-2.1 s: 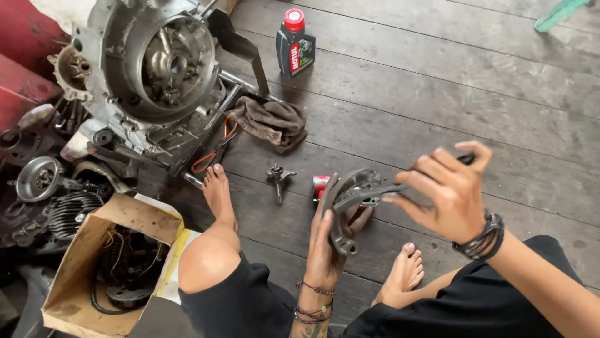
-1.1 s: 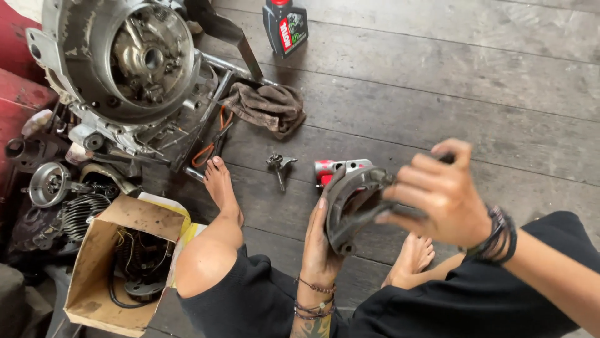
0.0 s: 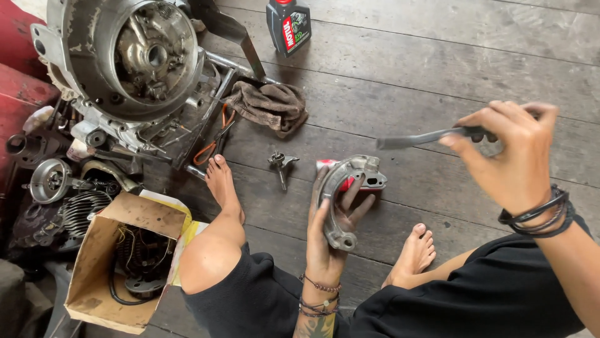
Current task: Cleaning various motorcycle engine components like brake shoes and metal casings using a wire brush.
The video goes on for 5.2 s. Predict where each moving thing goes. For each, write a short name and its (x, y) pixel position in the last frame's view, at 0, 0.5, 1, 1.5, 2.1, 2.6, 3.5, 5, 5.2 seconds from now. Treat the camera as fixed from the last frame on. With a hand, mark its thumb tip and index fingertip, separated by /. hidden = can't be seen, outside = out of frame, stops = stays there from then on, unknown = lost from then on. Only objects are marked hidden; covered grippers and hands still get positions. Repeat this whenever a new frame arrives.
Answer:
curved metal brake shoe: (330, 192) (382, 214) (357, 207) (352, 199) (342, 199) stops
gray wire brush: (436, 136) (410, 170) (403, 166) (402, 190) (400, 186) (397, 193) (415, 187) (405, 204) (411, 212)
left hand: (329, 200)/(328, 166) (349, 198)/(387, 194) (314, 219)/(359, 174) (315, 233)/(339, 171) (328, 248)/(328, 167) (330, 250)/(328, 167) (339, 250)/(328, 170) (357, 263)/(324, 170) (370, 267)/(335, 174)
right hand: (434, 141)/(458, 128) (385, 192)/(390, 170) (402, 182)/(396, 160) (381, 200)/(411, 190) (380, 199)/(410, 184) (377, 208)/(405, 194) (385, 186)/(421, 182) (382, 220)/(408, 205) (394, 230)/(419, 212)

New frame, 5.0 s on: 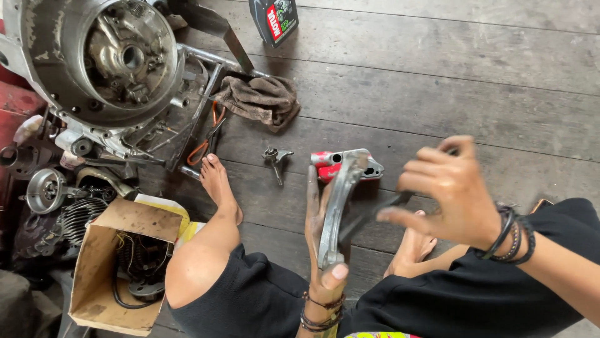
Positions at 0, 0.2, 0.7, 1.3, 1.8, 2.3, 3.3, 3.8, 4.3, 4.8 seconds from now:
curved metal brake shoe: (336, 202) (332, 203) (331, 209) (346, 219) (341, 214) (363, 189) (365, 182) (338, 204) (335, 203) (342, 215)
gray wire brush: (398, 200) (405, 208) (407, 203) (416, 219) (419, 211) (426, 216) (405, 213) (432, 177) (441, 161) (415, 191)
left hand: (345, 270)/(312, 170) (358, 273)/(321, 175) (399, 262)/(295, 193) (419, 272)/(330, 205) (404, 259)/(313, 201) (406, 242)/(365, 197) (387, 244)/(375, 196) (388, 250)/(329, 178) (394, 242)/(327, 194) (392, 246)/(324, 193)
right hand: (375, 218)/(402, 201) (389, 228)/(413, 208) (395, 220)/(417, 204) (416, 238)/(422, 224) (408, 231)/(429, 216) (414, 231)/(439, 212) (391, 229)/(418, 208) (418, 194)/(445, 171) (431, 155)/(454, 144) (397, 191)/(419, 184)

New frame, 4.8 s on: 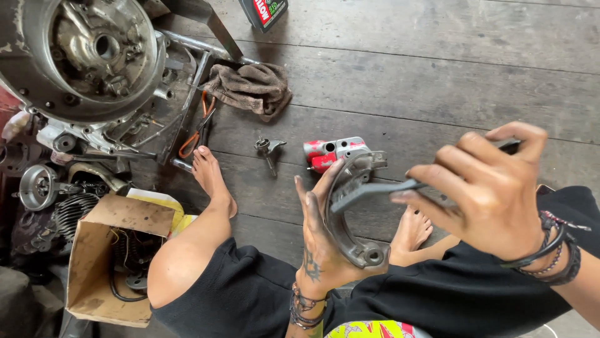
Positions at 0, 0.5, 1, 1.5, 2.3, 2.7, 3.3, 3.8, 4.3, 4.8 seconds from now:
curved metal brake shoe: (336, 211) (335, 202) (329, 202) (324, 207) (327, 206) (347, 205) (317, 205) (318, 207) (316, 210) (313, 208)
gray wire brush: (412, 185) (429, 212) (448, 157) (438, 147) (449, 146) (449, 146) (379, 222) (392, 228) (386, 209) (385, 226)
left hand: (388, 241)/(314, 191) (401, 243)/(325, 191) (389, 241)/(306, 192) (363, 270)/(313, 172) (349, 279)/(318, 173) (320, 258)/(330, 165) (343, 282)/(290, 172) (358, 282)/(266, 175) (359, 279)/(276, 175) (362, 276)/(292, 179)
right hand: (394, 185)/(417, 178) (425, 222)/(437, 205) (445, 191)/(455, 147) (444, 168)/(453, 145) (457, 151)/(476, 138) (460, 151)/(475, 139) (392, 226)/(410, 216) (406, 222)/(406, 215) (397, 218)/(412, 206) (402, 230)/(416, 225)

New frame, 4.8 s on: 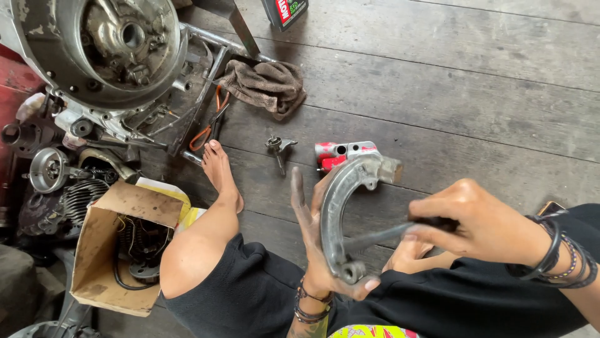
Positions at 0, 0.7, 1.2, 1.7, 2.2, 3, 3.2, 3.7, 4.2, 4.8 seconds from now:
curved metal brake shoe: (331, 207) (339, 207) (345, 200) (366, 202) (357, 201) (344, 204) (342, 206) (347, 211) (350, 212) (383, 190)
gray wire brush: (398, 230) (410, 200) (425, 213) (424, 212) (431, 203) (464, 156) (472, 147) (446, 173) (419, 163) (437, 101)
left hand: (378, 278)/(311, 177) (387, 256)/(314, 185) (386, 246)/(348, 179) (402, 253)/(370, 194) (395, 247)/(358, 191) (400, 254)/(328, 189) (392, 251)/(330, 189) (399, 249)/(344, 183) (401, 260)/(336, 182) (323, 209)/(373, 157)
right hand: (416, 235)/(431, 231) (423, 213)/(419, 196) (416, 219)/(441, 213) (418, 226)/(423, 204) (419, 211)/(432, 191) (469, 161)/(504, 150) (475, 148)/(510, 144) (433, 165)/(463, 172) (417, 169)/(435, 163) (421, 146)/(412, 116)

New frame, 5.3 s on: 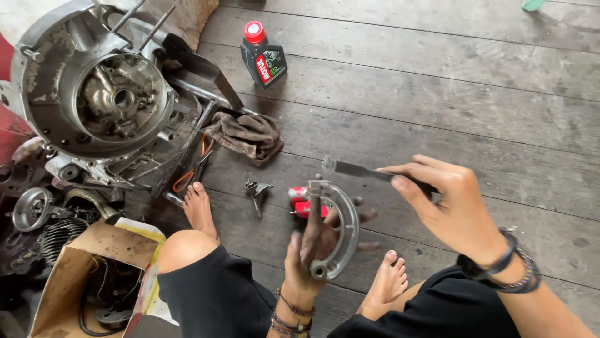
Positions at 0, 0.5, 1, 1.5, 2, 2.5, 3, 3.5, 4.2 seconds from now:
curved metal brake shoe: (350, 223) (339, 230) (324, 234) (313, 232) (317, 232) (332, 237) (334, 236) (314, 225) (317, 228)
gray wire brush: (382, 176) (359, 216) (339, 216) (346, 214) (343, 251) (350, 245) (347, 243) (340, 241) (348, 238)
left hand: (295, 234)/(321, 183) (294, 226)/(312, 189) (280, 230)/(316, 201) (265, 228)/(312, 207) (261, 221)/(302, 194) (282, 221)/(325, 201) (281, 222)/(324, 201) (252, 221)/(307, 198) (275, 220)/(311, 202)
right hand: (394, 183)/(382, 174) (380, 232)/(365, 209) (367, 234)/(347, 213) (363, 229)/(350, 212) (365, 253)/(344, 249) (354, 250)/(336, 257) (341, 259)/(338, 255) (338, 240)/(341, 234) (349, 244)/(351, 238)

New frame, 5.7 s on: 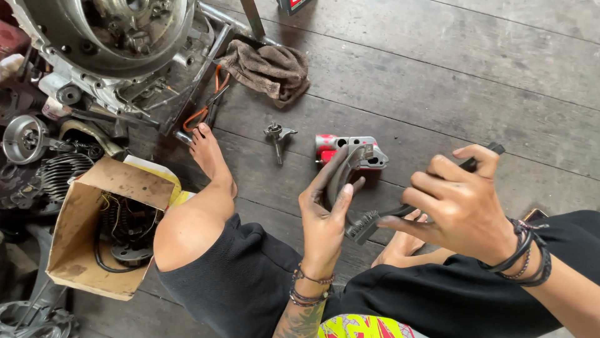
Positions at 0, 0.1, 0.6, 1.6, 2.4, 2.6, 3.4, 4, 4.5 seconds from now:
curved metal brake shoe: (339, 180) (340, 181) (361, 189) (323, 177) (321, 178) (316, 178) (302, 176) (304, 177) (309, 180)
gray wire brush: (408, 207) (408, 208) (440, 169) (402, 196) (416, 200) (427, 178) (419, 198) (411, 199) (412, 200)
left hand: (354, 188)/(345, 151) (357, 189)/(350, 152) (372, 202)/(378, 165) (337, 191)/(323, 161) (335, 187)/(321, 157) (330, 186)/(314, 155) (316, 184)/(294, 151) (318, 186)/(295, 154) (325, 186)/(302, 153)
right hand: (375, 218)/(414, 207) (378, 216)/(417, 207) (379, 223)/(402, 209) (374, 201)/(404, 194) (389, 204)/(421, 199) (399, 168)/(436, 176) (387, 202)/(421, 201) (379, 210)/(414, 204) (382, 211)/(413, 206)

